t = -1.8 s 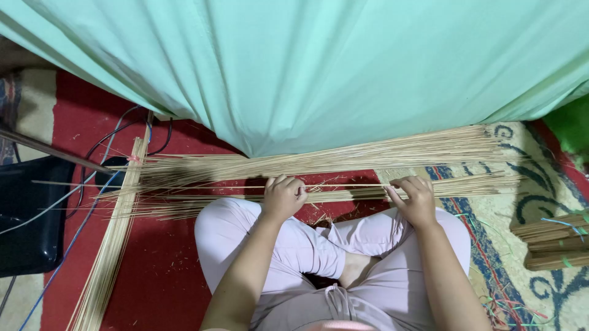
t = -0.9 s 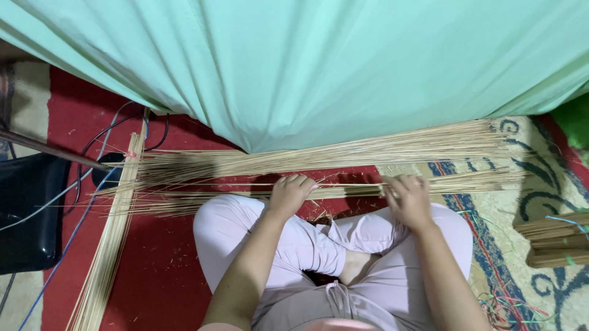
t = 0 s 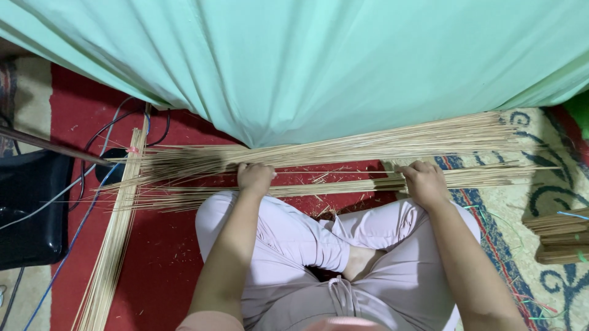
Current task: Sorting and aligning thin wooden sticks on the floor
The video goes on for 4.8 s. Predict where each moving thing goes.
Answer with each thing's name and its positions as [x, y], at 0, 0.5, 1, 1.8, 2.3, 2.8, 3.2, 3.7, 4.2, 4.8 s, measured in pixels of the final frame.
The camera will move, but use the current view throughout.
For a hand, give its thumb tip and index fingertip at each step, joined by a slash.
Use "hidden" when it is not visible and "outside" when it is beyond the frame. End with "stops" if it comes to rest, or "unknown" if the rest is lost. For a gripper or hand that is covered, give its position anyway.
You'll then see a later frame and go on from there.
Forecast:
thin wooden stick: [331, 172] [326, 183] hidden hidden hidden hidden hidden hidden hidden hidden
thin wooden stick: hidden hidden hidden hidden hidden [323, 149] [321, 183] [323, 180] [315, 188] [301, 189]
left hand: [272, 173]/[273, 177] [264, 181]/[266, 182] [276, 167]/[273, 164] [285, 165]/[282, 163] [287, 162]/[284, 159] [288, 155]/[284, 153] [295, 165]/[290, 164] [282, 185]/[275, 181] [301, 191]/[287, 195] [298, 192]/[282, 191]
right hand: [405, 174]/[399, 172] [404, 179]/[408, 179] [397, 160]/[398, 156] [383, 155]/[381, 150] [388, 158]/[385, 150] [388, 151]/[398, 129] [389, 167]/[389, 161] [395, 186]/[397, 179] [400, 186]/[399, 182] [400, 191]/[400, 187]

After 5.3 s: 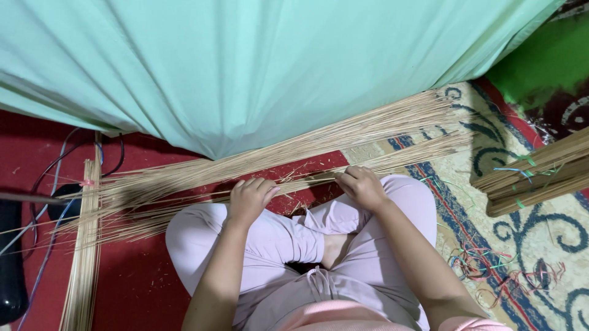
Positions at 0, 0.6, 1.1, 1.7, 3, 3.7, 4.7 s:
thin wooden stick: [248, 190] [228, 188] [244, 187] [260, 181] [276, 173] [280, 182] hidden
left hand: [277, 189]/[272, 185] [274, 185]/[268, 183] [273, 183]/[266, 183] [269, 180]/[264, 179] [254, 180]/[253, 176] [258, 187]/[259, 186] [268, 202]/[264, 180]
right hand: [338, 179]/[338, 177] [338, 180]/[339, 177] [343, 175]/[340, 171] [344, 165]/[338, 164] [364, 162]/[362, 160] [365, 171]/[361, 167] [359, 176]/[356, 159]

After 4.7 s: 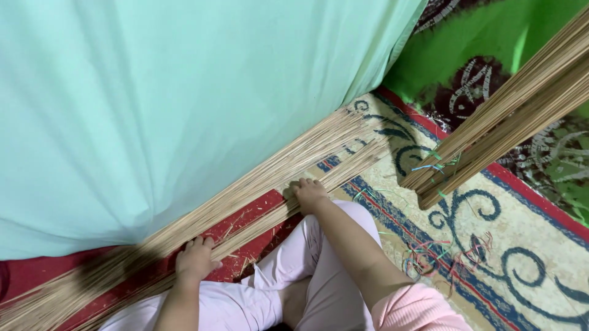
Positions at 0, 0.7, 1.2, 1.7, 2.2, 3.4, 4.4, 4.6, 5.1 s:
thin wooden stick: hidden hidden hidden hidden hidden [225, 196] [199, 261] [209, 270] [179, 281]
left hand: [218, 265]/[208, 242] [216, 261]/[216, 250] [227, 259]/[216, 254] [202, 240]/[198, 239] [228, 222]/[224, 218] [164, 241]/[165, 238] [142, 278]/outside [218, 271]/[213, 263] [201, 268]/[200, 270]
right hand: [303, 206]/[296, 189] [297, 199]/[293, 193] [298, 205]/[293, 195] [295, 196]/[296, 191] [260, 198]/[255, 194] [322, 146]/[321, 140] [279, 222]/[274, 220] [265, 234]/[259, 233] [293, 222]/[290, 220]

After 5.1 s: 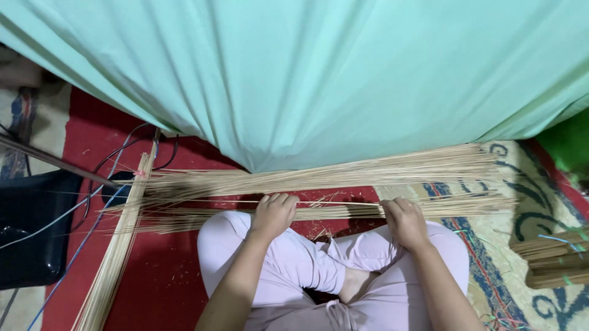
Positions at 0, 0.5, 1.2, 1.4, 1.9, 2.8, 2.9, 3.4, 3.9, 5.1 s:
thin wooden stick: [276, 202] [277, 201] [275, 198] [280, 203] [300, 202] [318, 203] [321, 203] [356, 204] [369, 193] [344, 209]
left hand: [296, 202]/[294, 203] [299, 210]/[295, 202] [318, 202]/[317, 201] [319, 204]/[317, 203] [313, 204]/[312, 202] [314, 204]/[313, 203] [314, 205]/[313, 204] [311, 207]/[309, 206] [250, 187]/[249, 186] [290, 213]/[290, 214]
right hand: [384, 208]/[382, 205] [384, 212]/[383, 208] [364, 208]/[358, 203] [361, 207]/[356, 203] [367, 209]/[362, 204] [374, 207]/[369, 203] [377, 208]/[372, 204] [365, 208]/[363, 206] [406, 199]/[404, 195] [390, 206]/[389, 205]

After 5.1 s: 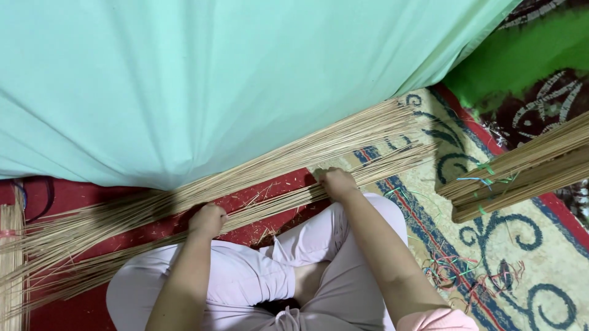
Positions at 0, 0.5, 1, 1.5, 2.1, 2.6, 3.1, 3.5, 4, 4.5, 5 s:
thin wooden stick: hidden hidden hidden hidden [258, 163] [262, 183] [260, 202] [242, 212] [246, 221] [244, 210] [238, 205]
left hand: [225, 219]/[226, 220] [236, 229]/[233, 214] [230, 191]/[224, 189] [229, 184]/[225, 180] [225, 178]/[221, 178] [215, 204]/[212, 200] [221, 220]/[214, 219] [221, 227]/[215, 223] [201, 241]/[192, 241] [235, 215]/[231, 212] [231, 210]/[230, 207]
right hand: [323, 183]/[322, 182] [322, 194]/[313, 179] [309, 164]/[312, 161] [299, 155]/[302, 153] [301, 153]/[301, 151] [333, 161]/[328, 157] [373, 158]/[372, 153] [404, 158]/[398, 156] [432, 159]/[431, 158] [300, 197]/[295, 193] [326, 183]/[323, 179]

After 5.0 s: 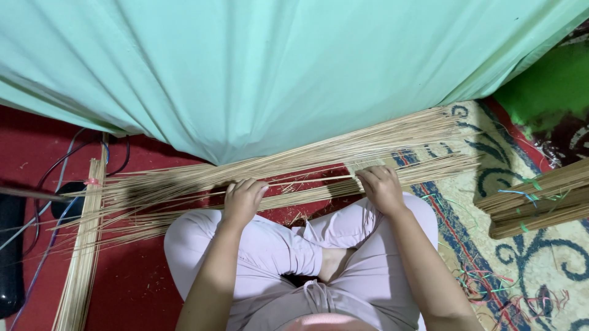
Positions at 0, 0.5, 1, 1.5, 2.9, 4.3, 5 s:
thin wooden stick: [274, 185] [273, 185] [274, 188] [277, 196] [263, 195] [272, 192] [273, 192]
left hand: [267, 189]/[266, 186] [267, 188]/[267, 185] [267, 191]/[266, 189] [283, 196]/[283, 194] stops
right hand: [358, 177]/[356, 172] [357, 173]/[356, 171] [349, 178]/[348, 176] [326, 193]/[323, 190] [337, 189]/[334, 186] [347, 186]/[342, 182] [326, 190]/[321, 186]

